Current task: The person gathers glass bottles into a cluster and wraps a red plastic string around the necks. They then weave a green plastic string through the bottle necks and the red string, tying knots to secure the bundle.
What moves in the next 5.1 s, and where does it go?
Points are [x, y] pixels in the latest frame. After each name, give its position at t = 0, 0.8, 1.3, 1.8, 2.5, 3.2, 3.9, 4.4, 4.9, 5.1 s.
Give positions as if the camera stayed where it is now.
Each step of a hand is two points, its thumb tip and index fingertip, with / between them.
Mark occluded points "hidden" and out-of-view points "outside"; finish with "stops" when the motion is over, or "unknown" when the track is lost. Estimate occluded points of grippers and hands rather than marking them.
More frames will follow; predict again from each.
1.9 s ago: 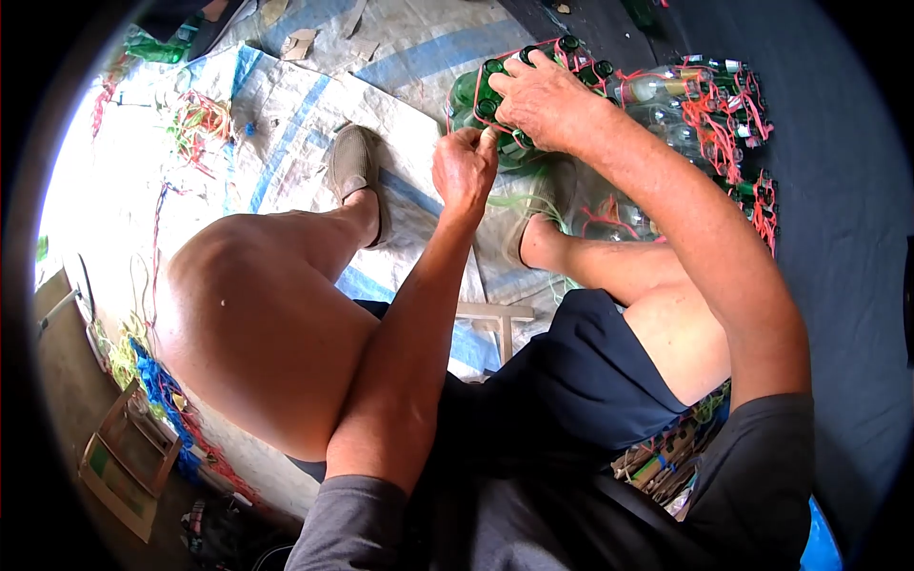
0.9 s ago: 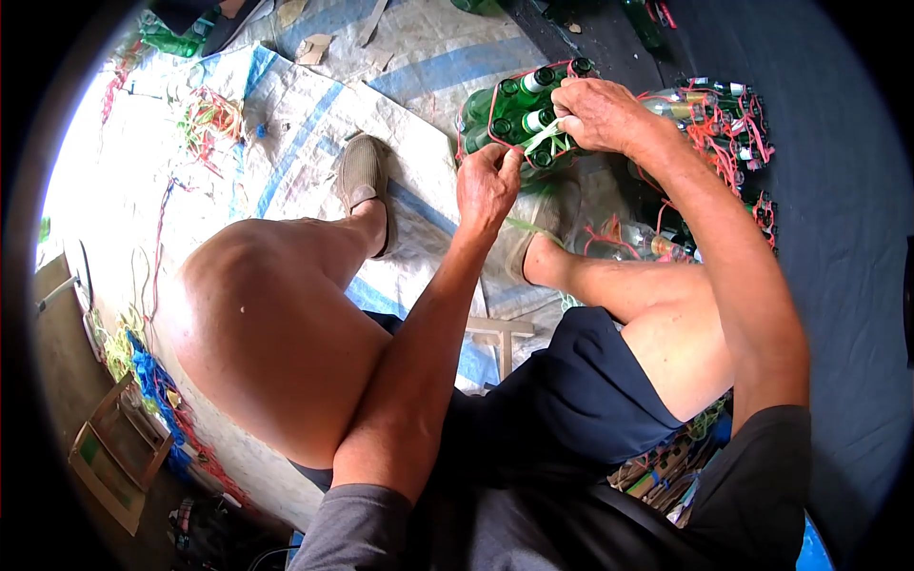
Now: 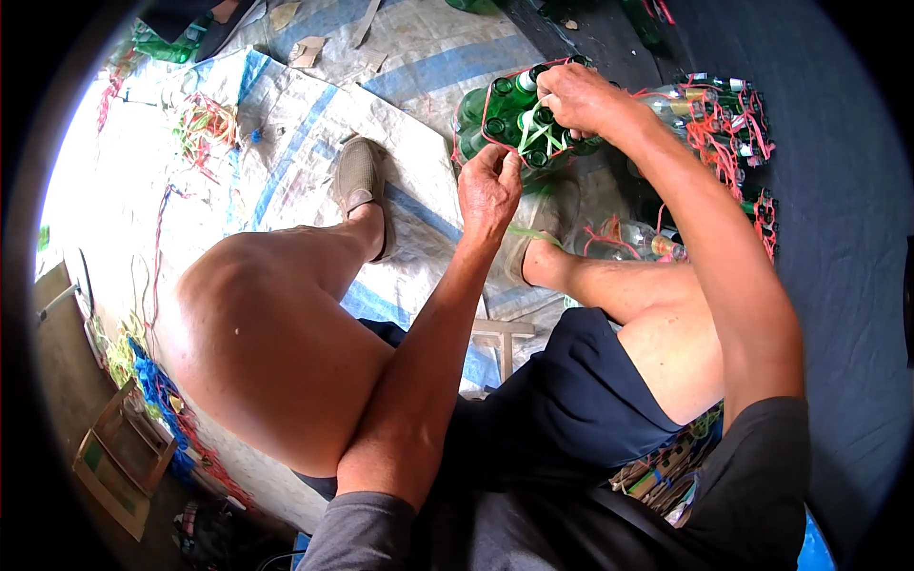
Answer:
bundle of green glass bottles tied with red string: [517, 114] [527, 121] [548, 121] [552, 121] [561, 132] stops
green plastic string: [533, 131] [534, 137] [529, 146] [530, 141] [559, 167] [550, 167] [553, 166] [550, 170] stops
left hand: [514, 153]/[513, 159] [502, 151]/[491, 153] [499, 150]/[486, 126] [498, 148]/[490, 125] [544, 195]/[531, 179] [531, 198]/[517, 174] [529, 193]/[517, 182] [530, 171]/[521, 165] [528, 165]/[510, 160] [524, 164]/[507, 160]
right hand: [548, 97]/[554, 103] [568, 113]/[566, 109] [521, 169]/[537, 156] [528, 171]/[539, 163] [579, 186]/[578, 178] [563, 189]/[579, 158] [557, 190]/[570, 140] [557, 188]/[570, 140] stops

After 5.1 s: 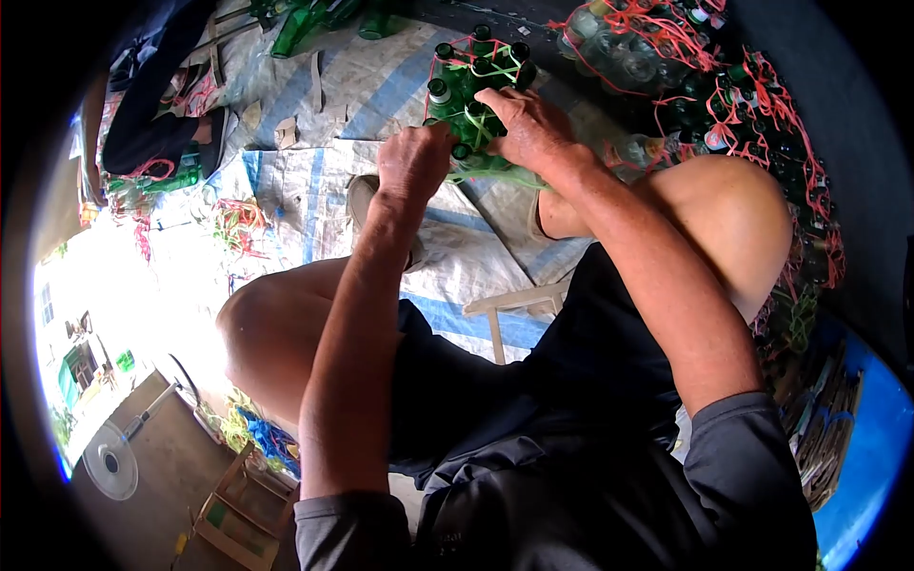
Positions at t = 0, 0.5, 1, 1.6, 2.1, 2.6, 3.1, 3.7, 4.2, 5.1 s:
bundle of green glass bottles tied with red string: [474, 94] [468, 99] [458, 103] [448, 95] [449, 92] [446, 98] [448, 100] [452, 100] [454, 100] [464, 101]
green plastic string: [476, 131] [475, 128] [469, 127] [445, 147] [450, 147] [463, 140] [468, 127] [483, 118] [484, 113] [478, 119]
left hand: [455, 137]/[442, 141] [441, 155]/[438, 156] [439, 154]/[437, 154] [447, 144]/[442, 155] [451, 141]/[445, 163] [458, 135]/[449, 154] [457, 134]/[452, 151] [460, 138]/[460, 144] [457, 136]/[461, 141] [444, 139]/[441, 141]
right hand: [493, 141]/[478, 96] [491, 140]/[480, 98] [476, 131]/[467, 101] [462, 132]/[442, 145] [472, 138]/[451, 149] [471, 124]/[466, 124] [483, 117]/[480, 107] [504, 87]/[513, 86] [502, 80]/[497, 77] [489, 87]/[488, 86]

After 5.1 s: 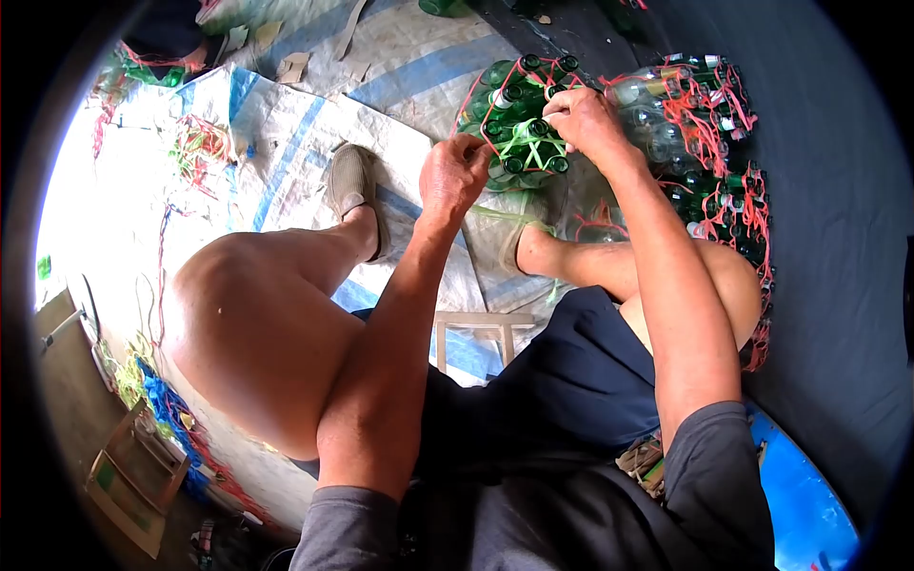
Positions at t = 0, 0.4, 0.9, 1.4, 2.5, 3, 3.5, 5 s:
bundle of green glass bottles tied with red string: [520, 120] [519, 114] [515, 113] [528, 116] [528, 111] [531, 108] [532, 111] [542, 108]
green plastic string: [526, 143] [511, 137] [509, 141] [524, 138] [554, 142] [548, 141] [547, 142] [541, 135]
left hand: [488, 148]/[479, 147] [481, 143]/[467, 129] [477, 141]/[477, 120] [483, 143]/[484, 127] [530, 170]/[521, 153] [523, 164]/[515, 152] [525, 166]/[511, 167] [527, 131]/[513, 130]
right hand: [548, 118]/[546, 116] [514, 155]/[524, 148] [486, 172]/[507, 155] [498, 173]/[519, 167] [568, 174]/[568, 150] [564, 162]/[566, 125] [545, 163]/[558, 125] [545, 158]/[558, 125]

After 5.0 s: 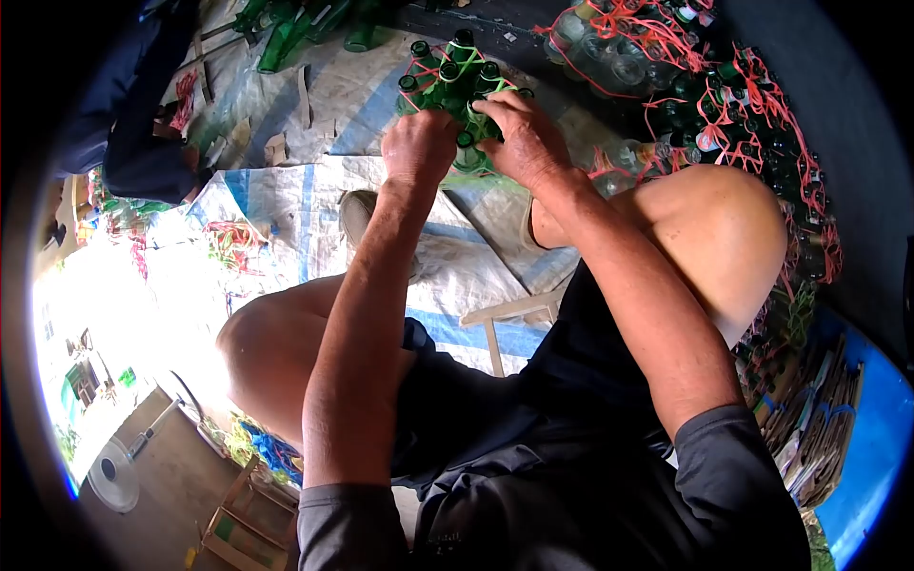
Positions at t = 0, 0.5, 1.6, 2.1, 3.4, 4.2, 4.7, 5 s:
bundle of green glass bottles tied with red string: [457, 97] [455, 100] [431, 107] [439, 104] [428, 113] [434, 110] [442, 106] [441, 104]
green plastic string: [474, 120] [472, 122] [455, 139] [454, 138] [460, 130] [469, 121] [482, 110] [478, 110]
left hand: [457, 124]/[448, 129] [447, 137]/[441, 133] [442, 150]/[442, 149] [448, 144]/[446, 148] [451, 130]/[447, 139] stops
right hand: [484, 141]/[477, 105] [489, 137]/[479, 107] [466, 110]/[448, 105] [466, 129]/[446, 135] [470, 116]/[458, 114] [487, 105]/[496, 94] [503, 85]/[518, 79] [488, 83]/[500, 88]

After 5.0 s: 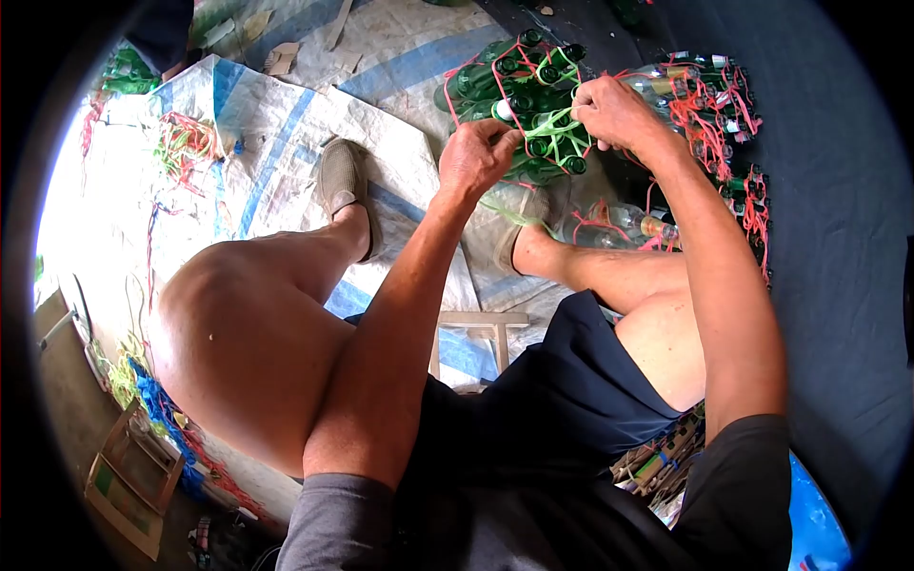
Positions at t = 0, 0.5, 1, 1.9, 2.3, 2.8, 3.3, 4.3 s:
bundle of green glass bottles tied with red string: [520, 103] [516, 103] [513, 102] [530, 108] [542, 110] [539, 105] [534, 108] [518, 142]
green plastic string: [553, 128] [551, 128] [549, 128] [537, 130] [550, 130] [549, 128] [553, 128] [557, 163]
left hand: [517, 134]/[508, 138] [516, 134]/[508, 139] [516, 134]/[508, 137] [502, 117]/[494, 110] [504, 114]/[504, 93] [500, 111]/[501, 91] [504, 128]/[502, 120] [514, 186]/[505, 185]
right hand: [580, 112]/[583, 120] [578, 111]/[575, 116] [576, 112]/[574, 112] [564, 131]/[572, 139] [556, 167]/[572, 158] [550, 170]/[563, 155] [579, 162]/[579, 144] [596, 176]/[581, 152]

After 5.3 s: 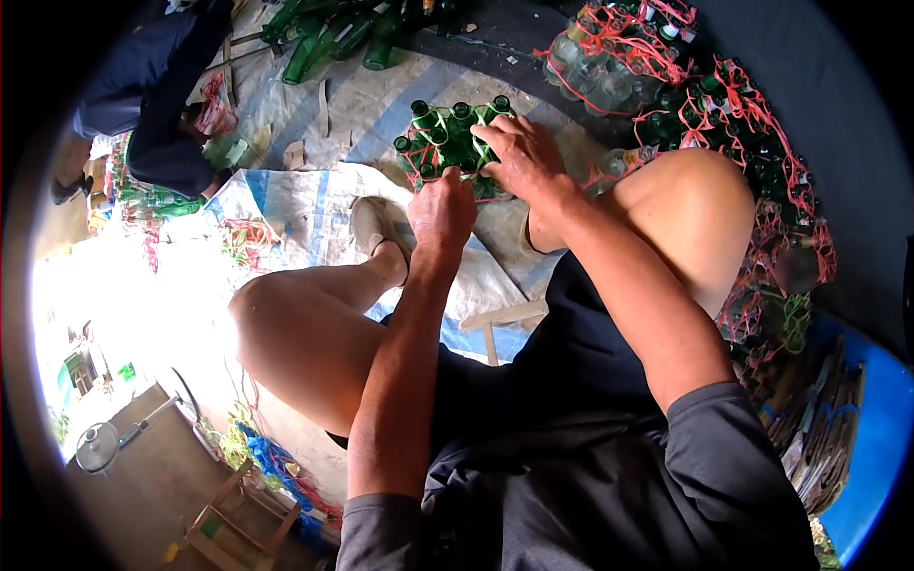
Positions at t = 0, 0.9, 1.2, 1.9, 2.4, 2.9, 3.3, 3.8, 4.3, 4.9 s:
bundle of green glass bottles tied with red string: [457, 143] [471, 143] [468, 144] [455, 143] [452, 146] [450, 149] [448, 153] [448, 153] [447, 154] [440, 150]
green plastic string: [480, 151] [480, 149] [473, 147] [477, 150] [460, 172] [454, 179] [455, 182] [456, 184] [456, 182] [452, 177]
left hand: [467, 182]/[460, 182] [462, 137]/[458, 143] [457, 141]/[453, 143] [448, 166]/[443, 172] [446, 176]/[449, 177] [451, 184]/[451, 181] [454, 187]/[455, 187] [456, 188]/[456, 189] [455, 181]/[453, 184] [448, 182]/[448, 189]
right hand: [490, 162]/[477, 128] [488, 161]/[477, 132] [491, 157]/[479, 128] [483, 156]/[478, 128] [489, 155]/[479, 130] [487, 153]/[475, 127] [485, 155]/[474, 126] [485, 156]/[474, 127] [483, 155]/[471, 129] [464, 164]/[446, 172]

